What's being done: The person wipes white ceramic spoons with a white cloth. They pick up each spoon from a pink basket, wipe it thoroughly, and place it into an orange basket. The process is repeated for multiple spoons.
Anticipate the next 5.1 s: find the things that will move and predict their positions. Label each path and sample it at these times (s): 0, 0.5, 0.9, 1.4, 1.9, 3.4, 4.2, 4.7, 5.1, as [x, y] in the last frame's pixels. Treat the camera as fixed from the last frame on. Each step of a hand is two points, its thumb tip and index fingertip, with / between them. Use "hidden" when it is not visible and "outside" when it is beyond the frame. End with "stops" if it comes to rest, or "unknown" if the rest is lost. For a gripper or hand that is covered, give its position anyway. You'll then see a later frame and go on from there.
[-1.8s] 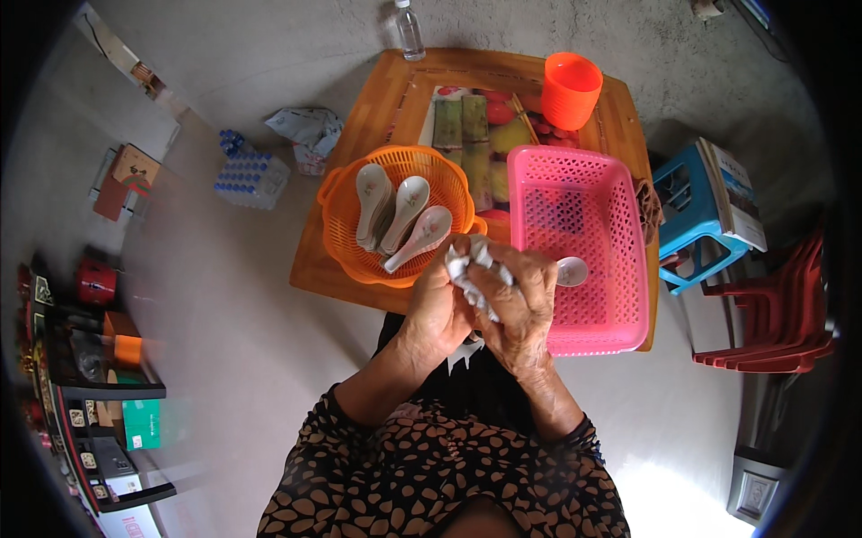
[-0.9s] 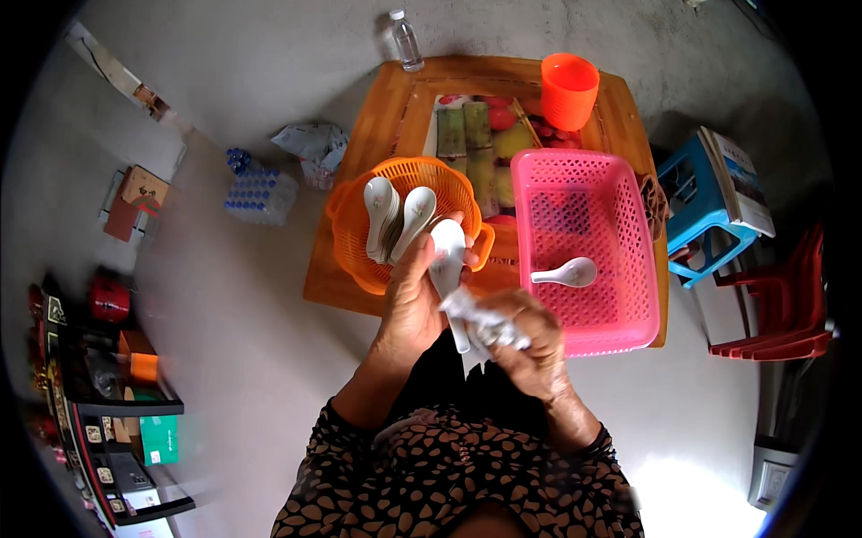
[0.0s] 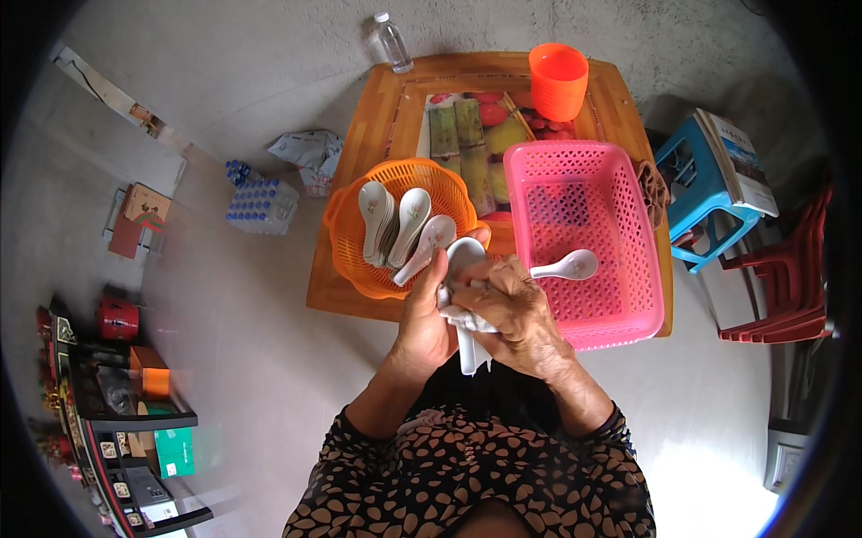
white cloth: [466, 313] [460, 281] [458, 322] [501, 341] [456, 274] [452, 271] [476, 291] [471, 296] [480, 332]
white ceramic spoon: [465, 285] [464, 274] [440, 268] [442, 273] [469, 324] [459, 320] [451, 306] [462, 313] [462, 312]
left hand: [436, 247]/[481, 237] [434, 239]/[475, 225] [409, 231]/[447, 219] [414, 230]/[449, 218] [425, 258]/[475, 242] [426, 261]/[470, 248] [430, 261]/[448, 253] [434, 266]/[468, 246] [437, 277]/[466, 262]
right hand: [468, 322]/[458, 299] [466, 299]/[459, 257] [455, 346]/[449, 302] [477, 359]/[485, 316] [458, 276]/[458, 255] [468, 301]/[467, 249] [486, 310]/[484, 298] [469, 314]/[465, 267] [468, 340]/[460, 318]

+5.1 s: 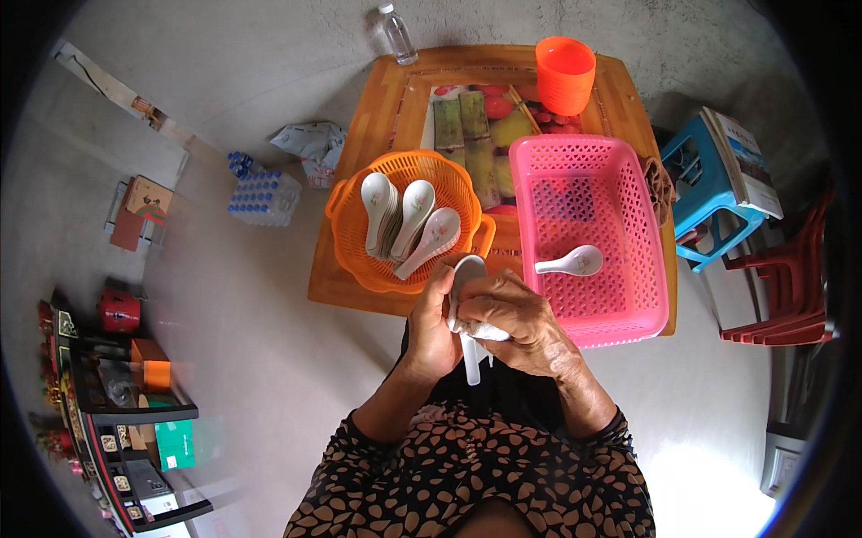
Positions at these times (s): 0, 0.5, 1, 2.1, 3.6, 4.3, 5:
white cloth: [483, 327] [465, 272] [474, 327] [495, 305] [478, 289] [464, 300] [488, 266]
white ceramic spoon: [466, 307] [461, 313] [452, 286] [434, 259] [449, 249] [448, 254] [458, 255]
left hand: [441, 271]/[471, 256] [428, 264]/[468, 242] [416, 254]/[451, 242] [430, 262]/[449, 244] [420, 264]/[457, 244] [434, 288]/[456, 270] [463, 286]/[474, 253]
right hand: [471, 335]/[463, 313] [468, 283]/[466, 256] [465, 336]/[455, 307] [485, 327]/[498, 295] [462, 288]/[469, 262] [465, 322]/[460, 276] [486, 269]/[483, 251]

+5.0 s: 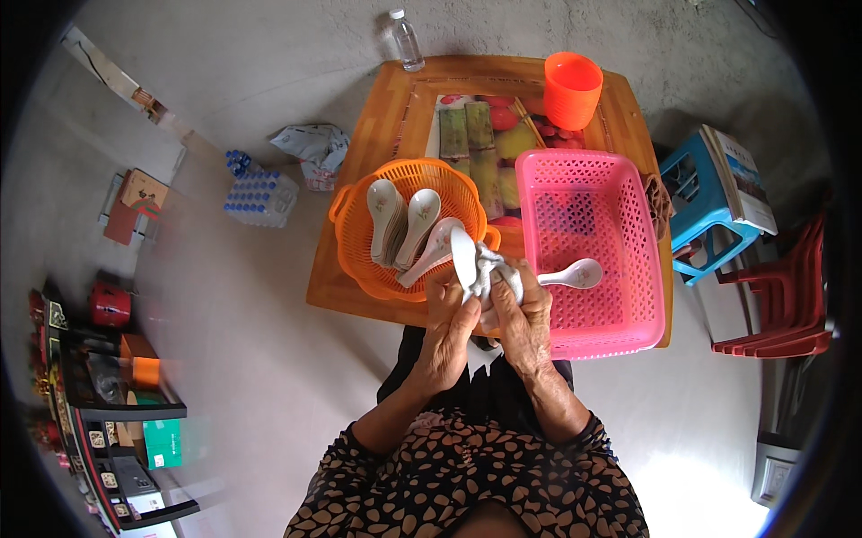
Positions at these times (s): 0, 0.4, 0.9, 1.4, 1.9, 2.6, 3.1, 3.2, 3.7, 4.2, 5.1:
white cloth: [493, 277] [516, 269] [532, 253] [488, 290] [481, 298] [492, 334] [464, 332] [462, 354] [460, 352] [454, 353] [447, 364]
white ceramic spoon: [465, 265] [479, 265] [492, 271] [485, 259] [459, 262] [400, 252] [420, 264] [407, 265] [423, 266] [427, 253] [420, 218]
left hand: [470, 296]/[481, 263] [468, 302]/[478, 259] [470, 311]/[470, 327] [467, 307]/[465, 326] [461, 250]/[455, 227] [388, 220]/[397, 227] [413, 240]/[412, 240] [399, 236]/[401, 237] [421, 239]/[421, 241] [440, 304]/[441, 321] [413, 242]/[394, 264]
right hand: [492, 280]/[488, 262] [504, 272]/[516, 246] [514, 258]/[519, 246] [474, 282]/[471, 279] [467, 295]/[460, 286] [485, 339]/[478, 330] [441, 324]/[436, 319] [446, 358]/[442, 355] [442, 339]/[433, 338] [437, 342]/[432, 339] [431, 355]/[427, 358]

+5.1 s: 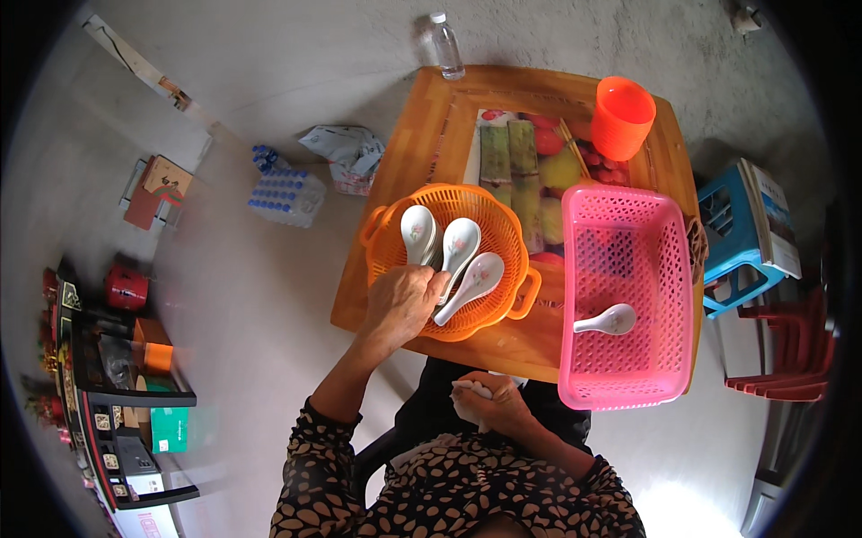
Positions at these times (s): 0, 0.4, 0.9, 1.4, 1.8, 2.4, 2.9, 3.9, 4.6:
white cloth: [471, 401] [472, 402] [476, 411] [488, 415] [500, 405] [503, 404] [499, 420] [596, 329] [623, 316]
white ceramic spoon: [610, 320] [610, 320] [610, 320] [610, 320] [610, 320] [620, 316] [645, 286] [619, 300] [604, 323]
left hand: [449, 276]/[426, 295] [457, 291]/[426, 295] [454, 294]/[440, 272] [560, 328]/[561, 314] [575, 331]/[573, 319] [597, 319]/[576, 318] [602, 294]/[599, 291] [574, 330]/[570, 334] [581, 347]/[580, 347]
right hand: [457, 391]/[452, 392] [458, 393]/[453, 393] [464, 400]/[460, 402] [474, 406]/[470, 413] [489, 395]/[482, 404] [495, 399]/[489, 399] [489, 420]/[482, 413] [583, 332]/[603, 309] [613, 316]/[626, 303]

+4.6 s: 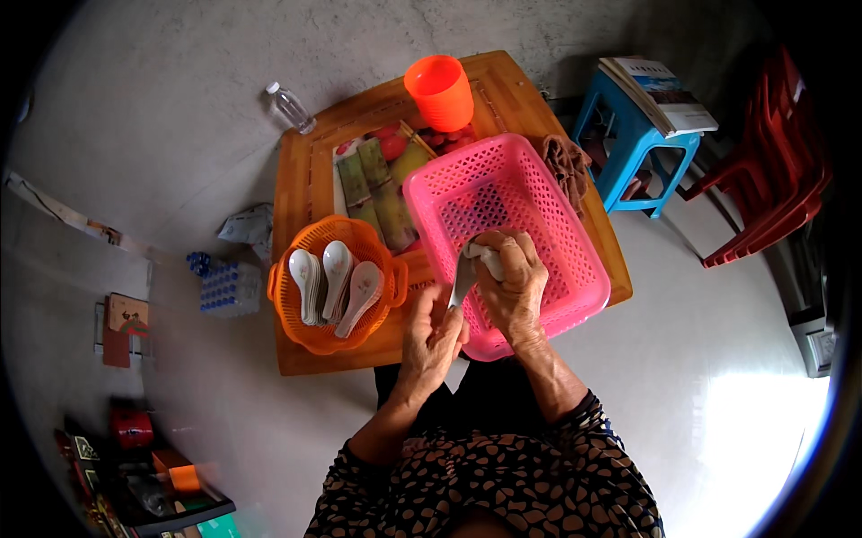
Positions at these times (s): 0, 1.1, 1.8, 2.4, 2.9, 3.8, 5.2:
white cloth: [485, 258] [449, 276] [437, 261] [414, 299] [430, 286] [455, 277] [421, 293]
white ceramic spoon: [465, 273] [434, 270] [427, 289] [434, 268] [423, 272] [413, 279] [414, 318]
left hand: [459, 304]/[462, 304] [431, 314]/[440, 290] [429, 318]/[436, 293] [425, 322]/[436, 320] [424, 319]/[430, 294] [405, 311]/[435, 322] [414, 333]/[422, 305]
right hand: [479, 264]/[476, 246] [453, 295]/[459, 254] [441, 277]/[445, 248] [425, 309]/[415, 280] [434, 299]/[432, 269] [453, 279]/[454, 255] [408, 301]/[410, 248]

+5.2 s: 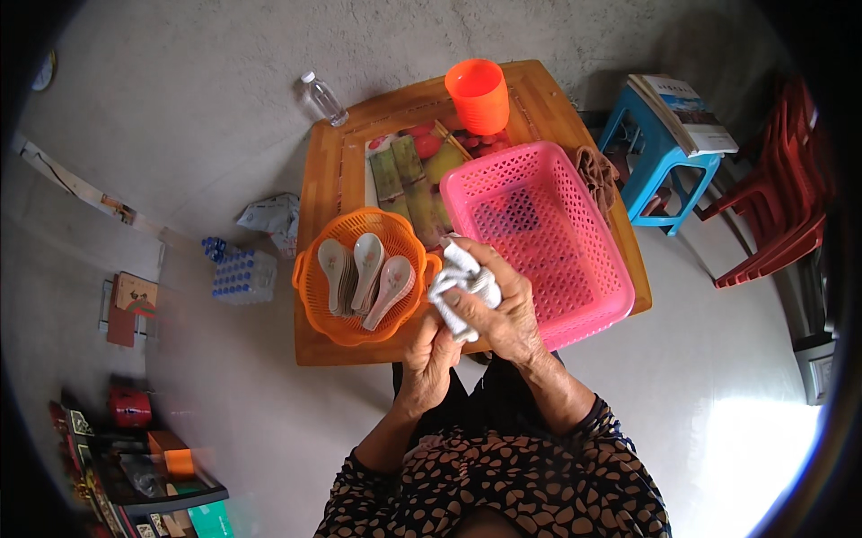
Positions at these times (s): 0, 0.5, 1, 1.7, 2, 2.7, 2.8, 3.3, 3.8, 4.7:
white cloth: [462, 288] [531, 242] [454, 305] [466, 255] [449, 285] [468, 283] [463, 283] [444, 295] [457, 319] [452, 329]
white ceramic spoon: [451, 312] [473, 297] [456, 272] [451, 295] [445, 264] [445, 272] [439, 273] [423, 282] [426, 299] [432, 298]
left hand: [448, 327]/[456, 301] [456, 328]/[467, 313] [446, 318]/[446, 287] [426, 309]/[460, 294] [413, 312]/[440, 284] [433, 302]/[417, 274] [433, 304]/[405, 265] [397, 277]/[426, 250] [393, 277]/[429, 259] [401, 279]/[431, 264]
right hand: [449, 295]/[453, 243] [519, 245]/[523, 217] [451, 331]/[435, 300] [466, 282]/[459, 246] [444, 310]/[433, 282] [462, 279]/[448, 275] [453, 284]/[444, 272] [438, 332]/[429, 295] [472, 342]/[457, 314] [466, 345]/[451, 330]

